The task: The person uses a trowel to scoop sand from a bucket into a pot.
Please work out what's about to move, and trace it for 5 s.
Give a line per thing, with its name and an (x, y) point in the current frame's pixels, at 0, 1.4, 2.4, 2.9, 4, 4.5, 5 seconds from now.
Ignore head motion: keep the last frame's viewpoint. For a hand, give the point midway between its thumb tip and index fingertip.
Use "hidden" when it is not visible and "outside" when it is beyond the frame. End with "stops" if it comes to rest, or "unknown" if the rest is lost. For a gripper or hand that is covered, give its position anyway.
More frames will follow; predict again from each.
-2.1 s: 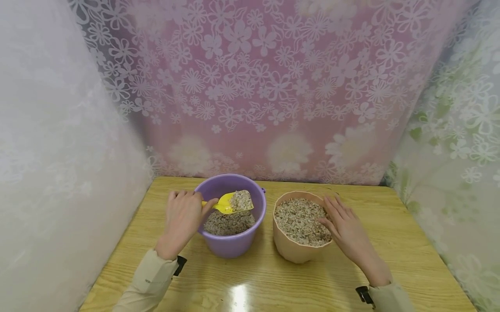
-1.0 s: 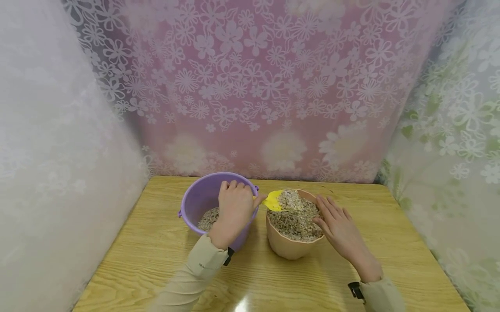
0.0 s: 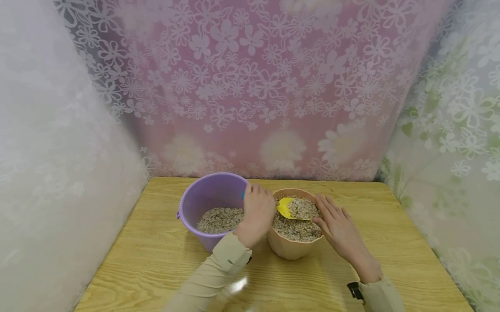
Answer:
yellow trowel with blue handle: (284, 207) (282, 204) (265, 205) (261, 195) (209, 196) (202, 207) (198, 204)
left hand: (274, 203) (276, 195) (255, 194) (249, 186) (202, 186) (199, 193) (209, 197)
right hand: (319, 208) (318, 208) (318, 209) (318, 209) (253, 208) unknown

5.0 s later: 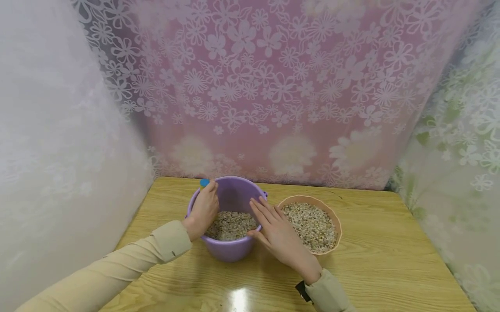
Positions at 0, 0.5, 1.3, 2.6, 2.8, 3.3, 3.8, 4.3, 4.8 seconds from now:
yellow trowel with blue handle: (207, 208) (212, 218) (215, 221) (229, 222) (231, 218) (228, 209) (218, 208) (213, 211) (215, 211)
left hand: (219, 201) (216, 201) (214, 209) (225, 213) (227, 209) (221, 205) (210, 206) (207, 209) (207, 208)

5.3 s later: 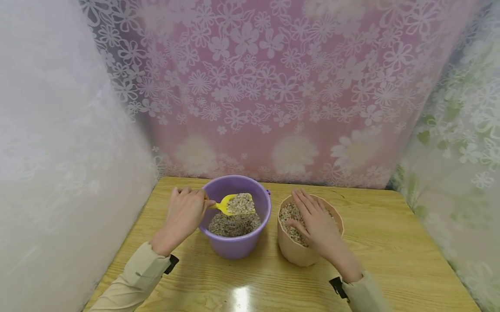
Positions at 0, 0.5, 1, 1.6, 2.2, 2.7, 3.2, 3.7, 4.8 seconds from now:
yellow trowel with blue handle: (224, 205) (228, 203) (241, 199) (272, 204) (292, 215) (303, 222) (304, 222) (301, 221) (291, 218)
left hand: (215, 204) (219, 202) (231, 201) (260, 203) (283, 212) (296, 213) (293, 211) (293, 210) (284, 207)
right hand: (294, 206) (331, 214) (336, 217) unknown

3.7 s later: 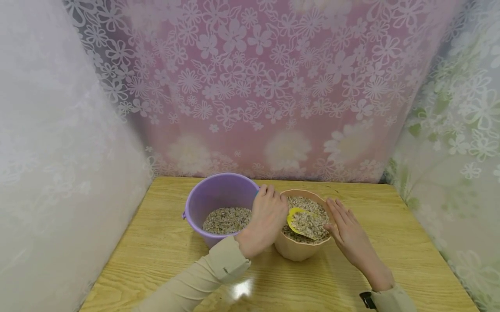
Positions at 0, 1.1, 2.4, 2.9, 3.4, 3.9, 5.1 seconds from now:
yellow trowel with blue handle: (292, 217) (283, 214) (278, 196) (260, 190) (220, 187) (211, 205) (215, 215)
left hand: (284, 206) (275, 204) (269, 185) (245, 183) (211, 181) (204, 195) (211, 204)
right hand: (329, 212) (328, 212) (329, 213) (328, 213) (312, 207) (261, 206) (255, 208)

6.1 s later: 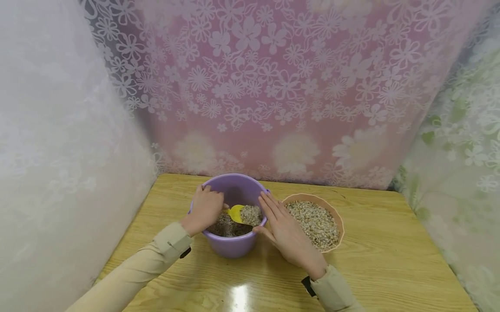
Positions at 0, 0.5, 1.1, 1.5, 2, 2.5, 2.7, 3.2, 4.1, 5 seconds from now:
yellow trowel with blue handle: (235, 213) (230, 207) (218, 203) (217, 204) (215, 204) (215, 202) (215, 201) (217, 201) (252, 192) (291, 200)
left hand: (227, 205) (223, 203) (209, 202) (209, 202) (207, 202) (208, 201) (206, 201) (209, 200) (244, 188) (286, 193)

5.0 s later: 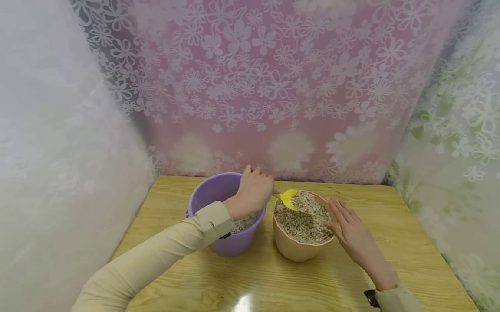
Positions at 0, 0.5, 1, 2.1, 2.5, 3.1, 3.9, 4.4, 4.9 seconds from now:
yellow trowel with blue handle: (286, 198) (293, 198) (297, 201) (289, 195) (283, 194) (276, 199) (284, 200) (281, 197) (257, 190)
left hand: (282, 191) (287, 193) (296, 193) (286, 189) (276, 184) (270, 186) (279, 188) (274, 184) (246, 185)

